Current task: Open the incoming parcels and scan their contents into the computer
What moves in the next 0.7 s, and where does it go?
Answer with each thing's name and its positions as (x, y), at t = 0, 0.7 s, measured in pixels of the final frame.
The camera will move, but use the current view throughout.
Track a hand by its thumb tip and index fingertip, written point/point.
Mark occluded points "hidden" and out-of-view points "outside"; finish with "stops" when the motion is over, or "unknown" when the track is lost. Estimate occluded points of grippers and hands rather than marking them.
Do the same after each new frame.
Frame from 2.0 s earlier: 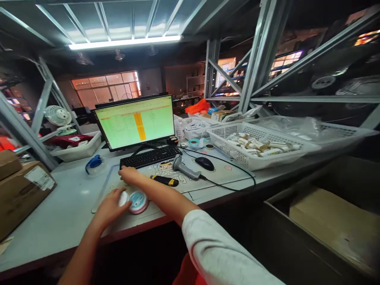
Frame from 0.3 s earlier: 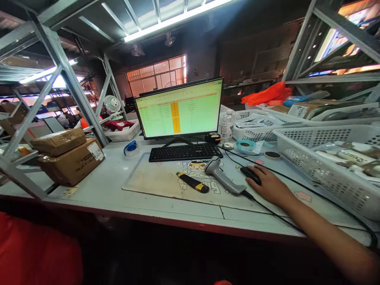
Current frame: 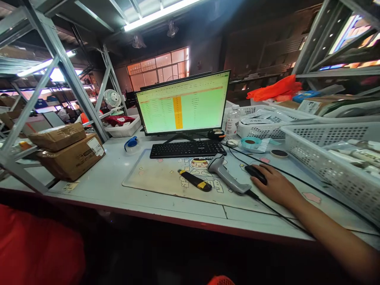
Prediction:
black computer mouse: (256, 174) (267, 176)
right hand: (250, 176)/(251, 165) (221, 142)/(222, 142)

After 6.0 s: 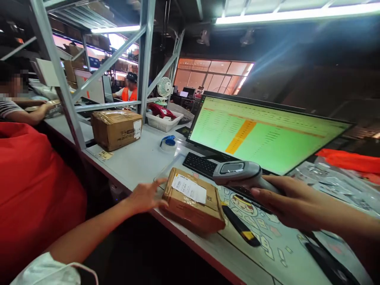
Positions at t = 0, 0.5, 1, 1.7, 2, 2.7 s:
gray barcode scanner: (245, 174) (206, 158) (172, 141) (181, 154) (180, 159) (185, 160)
large printed cardboard box: (118, 129) (118, 128) (119, 127) (133, 142) (142, 148) (140, 150)
left hand: (164, 197)/(164, 176) (122, 123)/(115, 116) (116, 116)/(112, 115) (124, 129)/(122, 130) stops
right hand: (249, 192)/(251, 198) (206, 166)/(209, 167) (174, 150)/(175, 148) (186, 162)/(184, 161) (186, 168)/(184, 164) (192, 170)/(189, 165)

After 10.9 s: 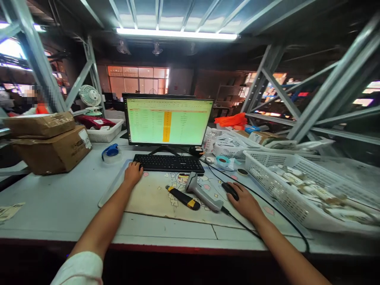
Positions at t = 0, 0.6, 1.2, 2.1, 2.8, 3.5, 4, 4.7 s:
left hand: (142, 167)/(141, 164) (145, 168)/(143, 162) (147, 169)/(143, 160) (147, 169)/(143, 160) (150, 169)/(145, 159) (151, 163)/(146, 158) (150, 162)/(145, 157) (155, 162)/(151, 157)
right hand: (228, 192)/(228, 183) (179, 161)/(179, 157) (154, 166)/(155, 162) (155, 162)/(160, 160) (234, 194)/(237, 187) (228, 191)/(226, 183) stops

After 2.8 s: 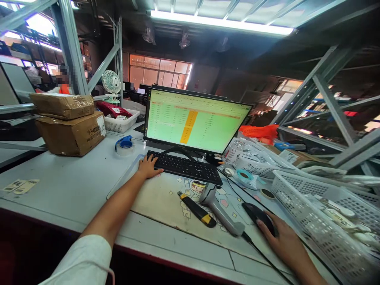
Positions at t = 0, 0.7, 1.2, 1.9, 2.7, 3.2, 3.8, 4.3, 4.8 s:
black computer mouse: (260, 219) (255, 214) (255, 214) (255, 213) (256, 215) (255, 215) (258, 219) stops
left hand: (163, 170)/(158, 158) (165, 164)/(160, 157) (164, 162)/(158, 156) (170, 164)/(165, 157) (201, 176)/(196, 164) (170, 163)/(165, 155) (157, 168)/(153, 159) stops
right hand: (259, 220)/(262, 211) (251, 214)/(248, 204) (250, 214)/(249, 204) (251, 213)/(250, 204) (251, 214)/(251, 204) (250, 214)/(250, 204) (179, 172)/(179, 166) (168, 166)/(171, 164) (180, 158)/(183, 158)

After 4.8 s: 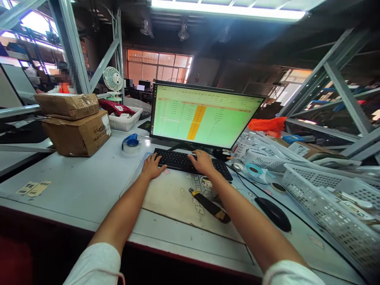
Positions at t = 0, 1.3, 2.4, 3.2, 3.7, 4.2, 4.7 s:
left hand: (166, 165)/(161, 156) (168, 158)/(159, 152) (170, 160)/(164, 154) (162, 156)/(159, 160) stops
right hand: (189, 155)/(192, 154) (265, 209)/(263, 199) stops

